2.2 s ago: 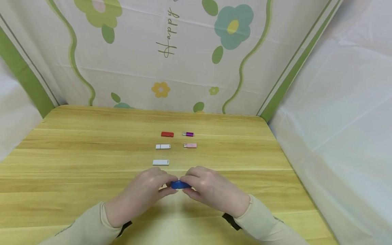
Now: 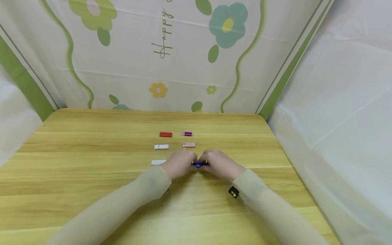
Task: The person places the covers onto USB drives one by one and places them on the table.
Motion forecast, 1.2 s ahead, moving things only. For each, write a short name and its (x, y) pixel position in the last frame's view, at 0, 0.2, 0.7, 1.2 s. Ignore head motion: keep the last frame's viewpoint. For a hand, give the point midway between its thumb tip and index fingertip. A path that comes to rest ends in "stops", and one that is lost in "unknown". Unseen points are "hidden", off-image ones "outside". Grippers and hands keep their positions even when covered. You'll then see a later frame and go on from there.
left hand: (196, 169) (195, 167) (190, 161) (190, 162)

